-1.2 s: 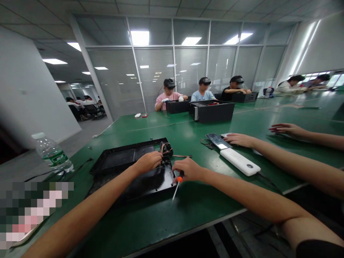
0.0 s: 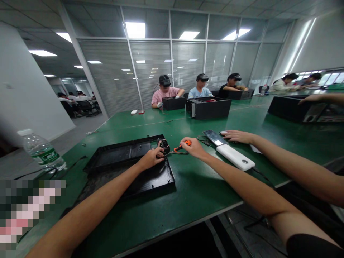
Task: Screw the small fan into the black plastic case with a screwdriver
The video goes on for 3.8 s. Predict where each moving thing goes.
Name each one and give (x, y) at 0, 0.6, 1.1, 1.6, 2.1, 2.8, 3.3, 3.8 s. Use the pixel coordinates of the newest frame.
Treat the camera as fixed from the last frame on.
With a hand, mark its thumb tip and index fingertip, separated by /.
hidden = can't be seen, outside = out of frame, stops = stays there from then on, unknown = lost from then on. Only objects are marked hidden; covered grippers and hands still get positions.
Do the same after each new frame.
orange and black screwdriver: (176, 150) (174, 151) (162, 152) (163, 149) (174, 130) (164, 203) (164, 176) (195, 154)
black plastic case panel with coloured wires: (126, 153) (126, 153) (126, 153) (126, 153) (126, 153) (126, 153) (124, 141) (116, 173)
black plastic case panel with gold strip: (130, 178) (130, 178) (130, 178) (130, 178) (130, 178) (129, 185) (132, 172) (138, 148)
left hand: (164, 160)/(165, 153) (164, 159)/(167, 152) (164, 160)/(166, 153) (163, 159)/(167, 151) (163, 156)/(165, 152) (136, 158)/(136, 157) (132, 151)/(132, 150) (122, 195)/(123, 193)
right hand: (181, 143)/(182, 145) (178, 143)/(179, 147) (157, 138)/(162, 134) (163, 142)/(167, 139) (185, 127)/(185, 130) (168, 199)/(173, 191) (169, 175)/(171, 171) (188, 151)/(191, 154)

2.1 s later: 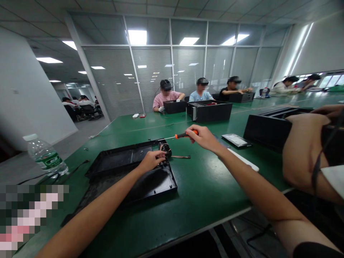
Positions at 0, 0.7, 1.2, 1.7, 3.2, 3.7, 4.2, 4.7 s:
orange and black screwdriver: (176, 136) (167, 211) (166, 182) (197, 160) (180, 197) (180, 197) (181, 140) (170, 148)
black plastic case panel with coloured wires: (127, 157) (127, 157) (127, 147) (119, 181) (122, 187) stops
black plastic case panel with gold strip: (129, 183) (131, 192) (134, 179) (140, 154) stops
left hand: (165, 161)/(167, 158) (138, 164)/(138, 163) (134, 157)/(134, 155) (124, 203)/(125, 201) (164, 161)/(166, 159) (165, 162)/(168, 162) (165, 163)/(168, 159) (165, 163)/(167, 156)
right hand: (187, 133)/(186, 136) (171, 207)/(175, 198) (171, 182)/(173, 177) (190, 157)/(193, 160) (173, 194)/(175, 186) (173, 194)/(175, 186) (187, 149)/(185, 145) (172, 139)/(173, 140)

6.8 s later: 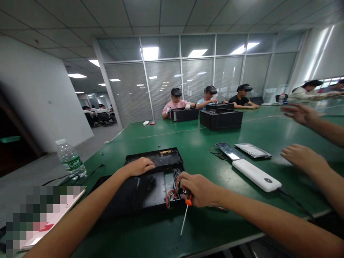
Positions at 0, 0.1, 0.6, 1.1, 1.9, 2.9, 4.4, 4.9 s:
orange and black screwdriver: (188, 203) (184, 211) (194, 216) (180, 177) (191, 206) (189, 204) (191, 163) (189, 163)
black plastic case panel with coloured wires: (140, 192) (140, 191) (149, 194) (147, 182) (143, 162) stops
black plastic case panel with gold strip: (153, 159) (153, 158) (154, 158) (143, 163) (146, 190) (143, 187) (145, 188) (145, 188)
left hand: (155, 169)/(155, 170) (155, 164)/(154, 165) (155, 167)/(153, 166) (145, 181)/(142, 180) (148, 186)/(149, 164) (172, 173)/(171, 176) (178, 170)/(182, 163) (179, 171)/(182, 166)
right hand: (183, 197)/(183, 189) (180, 209)/(183, 198) (186, 210)/(192, 202) (178, 169)/(178, 166) (185, 204)/(187, 196) (184, 202)/(187, 194) (196, 157)/(196, 157) (194, 158)/(194, 159)

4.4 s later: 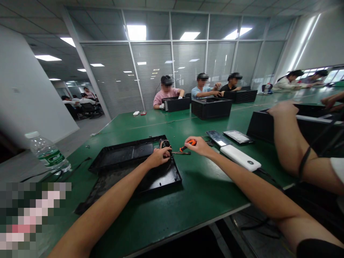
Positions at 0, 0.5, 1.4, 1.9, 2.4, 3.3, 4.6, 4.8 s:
orange and black screwdriver: (181, 150) (179, 151) (179, 150) (172, 149) (173, 147) (164, 187) (192, 141) (180, 181)
black plastic case panel with coloured wires: (130, 153) (130, 153) (130, 153) (130, 153) (130, 153) (131, 149) (130, 178) (126, 176)
black plastic case panel with gold strip: (135, 178) (135, 178) (135, 178) (135, 178) (135, 178) (134, 179) (143, 147) (143, 147)
left hand: (169, 159)/(173, 151) (169, 159)/(173, 154) (169, 159)/(172, 158) (169, 159)/(172, 154) (168, 159)/(172, 152) (145, 155)/(148, 155) (139, 201)/(138, 199) (137, 201)/(134, 193)
right hand: (186, 144)/(186, 144) (184, 146)/(184, 146) (184, 145)/(184, 146) (170, 138)/(172, 136) (172, 142)/(175, 141) (172, 183)/(172, 177) (187, 145)/(188, 148) (179, 187)/(177, 175)

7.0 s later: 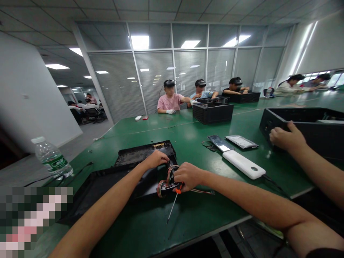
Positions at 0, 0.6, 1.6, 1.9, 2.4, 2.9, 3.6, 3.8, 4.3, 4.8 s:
orange and black screwdriver: (178, 191) (177, 191) (177, 190) (177, 190) (177, 191) (177, 150) (179, 153) (179, 154) (171, 150) (173, 149)
left hand: (168, 162)/(170, 162) (168, 162)/(168, 163) (167, 162)/(169, 163) (168, 162)/(169, 163) (167, 162)/(169, 161) (166, 162)/(170, 156) (166, 162)/(170, 153) (166, 162)/(171, 154) (166, 162)/(170, 155) (166, 162)/(170, 159)
right hand: (175, 184)/(179, 184) (176, 192)/(179, 183) (175, 192)/(178, 183) (176, 191)/(179, 182) (177, 192)/(178, 183) (186, 148)/(184, 147) (185, 148)/(185, 150) (184, 149)/(185, 151) (169, 142)/(174, 142) (173, 138)/(177, 140)

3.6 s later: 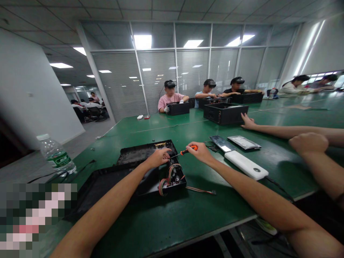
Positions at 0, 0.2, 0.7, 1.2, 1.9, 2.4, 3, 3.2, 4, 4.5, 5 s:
orange and black screwdriver: (182, 153) (181, 154) (173, 150) (175, 148) (173, 152) (181, 133) (173, 200) (184, 212) (194, 162) (201, 200) (187, 199)
black plastic case panel with coloured wires: (130, 183) (130, 183) (130, 183) (130, 183) (130, 183) (130, 183) (140, 181) (143, 185) (138, 154) stops
black plastic case panel with gold strip: (146, 151) (146, 151) (146, 151) (146, 151) (146, 151) (146, 151) (148, 151) (147, 153) (135, 174) (141, 187) (141, 186)
left hand: (168, 161)/(172, 152) (168, 161)/(173, 153) (168, 161)/(172, 155) (168, 161)/(172, 159) (168, 162)/(171, 160) (152, 163)/(154, 161) (148, 159)/(148, 161) (147, 164)/(150, 162) (127, 198)/(133, 195) (130, 217)/(135, 218) (149, 181)/(152, 159)
right hand: (188, 148)/(188, 150) (186, 149)/(187, 151) (172, 142)/(176, 141) (176, 138)/(179, 139) (172, 143)/(174, 139) (191, 139)/(191, 137) (176, 203)/(181, 193) (185, 210)/(189, 199) (189, 158)/(190, 158) (193, 206)/(187, 189) (182, 195)/(187, 190)

